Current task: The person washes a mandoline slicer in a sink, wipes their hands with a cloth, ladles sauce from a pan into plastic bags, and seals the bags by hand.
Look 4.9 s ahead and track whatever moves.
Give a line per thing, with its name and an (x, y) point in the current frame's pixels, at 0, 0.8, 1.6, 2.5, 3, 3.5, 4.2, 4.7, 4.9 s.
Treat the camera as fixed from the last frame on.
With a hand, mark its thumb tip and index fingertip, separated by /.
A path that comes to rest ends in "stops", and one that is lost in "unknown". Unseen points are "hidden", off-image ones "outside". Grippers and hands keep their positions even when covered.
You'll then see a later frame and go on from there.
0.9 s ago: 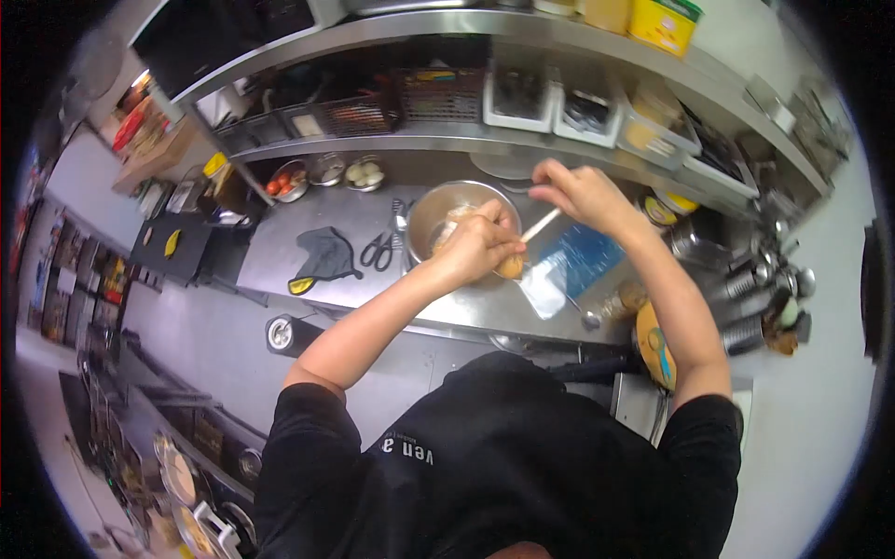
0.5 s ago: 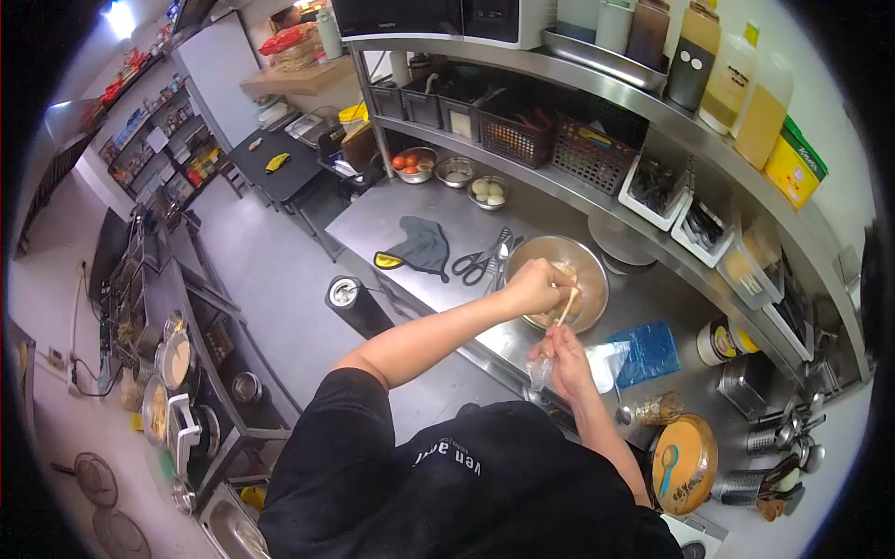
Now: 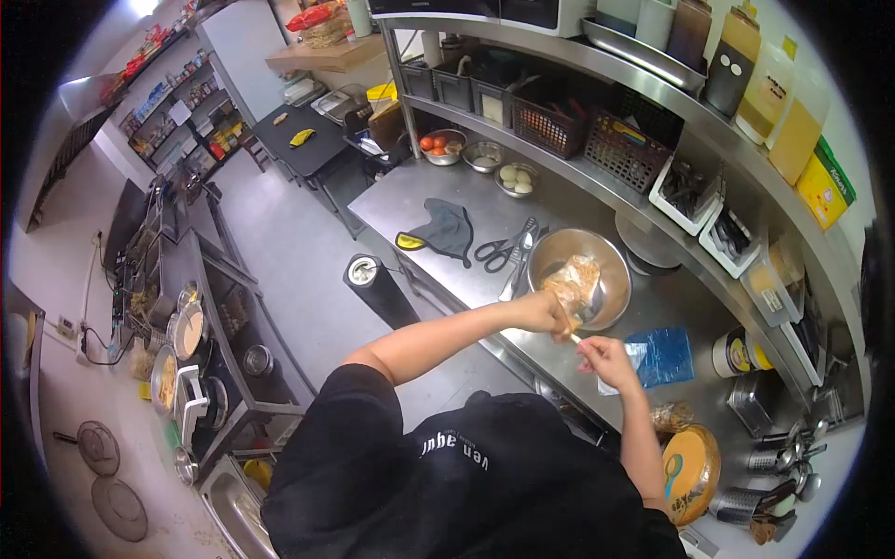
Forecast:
small plastic bag of orange sauce: (571, 333) (563, 369) (529, 335) (526, 409) (555, 392) (627, 332) (630, 321) stops
left hand: (564, 331)/(563, 334) (564, 356)/(563, 359) (521, 339)/(513, 323) (523, 394)/(523, 384) (557, 379)/(559, 375) (533, 339)/(523, 321) (564, 331)/(560, 336) (576, 319)/(575, 322) (576, 304)/(577, 307)
right hand: (580, 351)/(577, 357) (563, 388)/(564, 389) (515, 350)/(516, 335) (533, 408)/(533, 402) (562, 394)/(562, 388) (634, 327)/(634, 327) (768, 276)/(764, 282) (792, 311)/(790, 313) (822, 320)/(820, 319)

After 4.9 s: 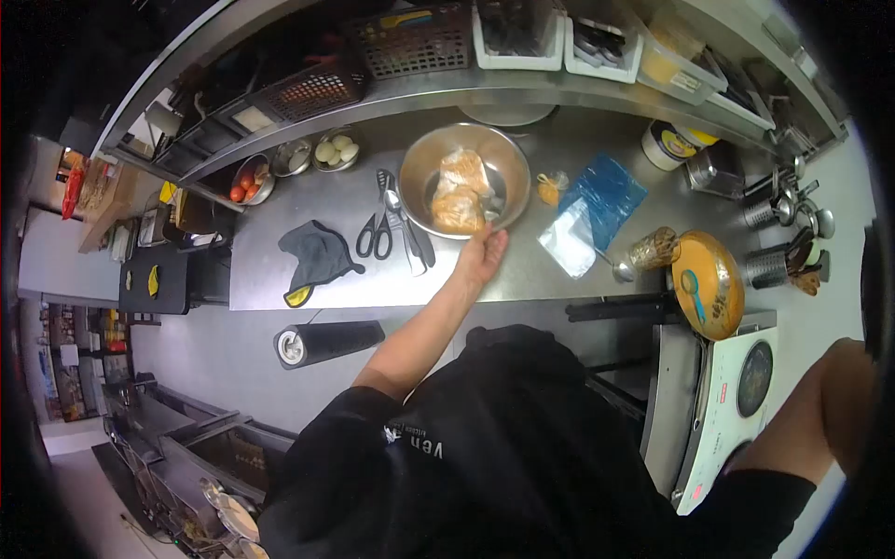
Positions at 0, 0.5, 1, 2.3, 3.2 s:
empty clear plastic bag: (569, 239) (571, 232) (571, 238) (550, 204) (547, 197)
left hand: (486, 224)/(490, 225) (556, 253)/(557, 246) (563, 243)/(561, 237) (528, 220)/(527, 212) (552, 185)/(550, 192)
right hand: (805, 122)/(798, 116) (575, 256)/(563, 254) (580, 244)/(579, 243) (570, 186)/(570, 183) (561, 194)/(579, 191)

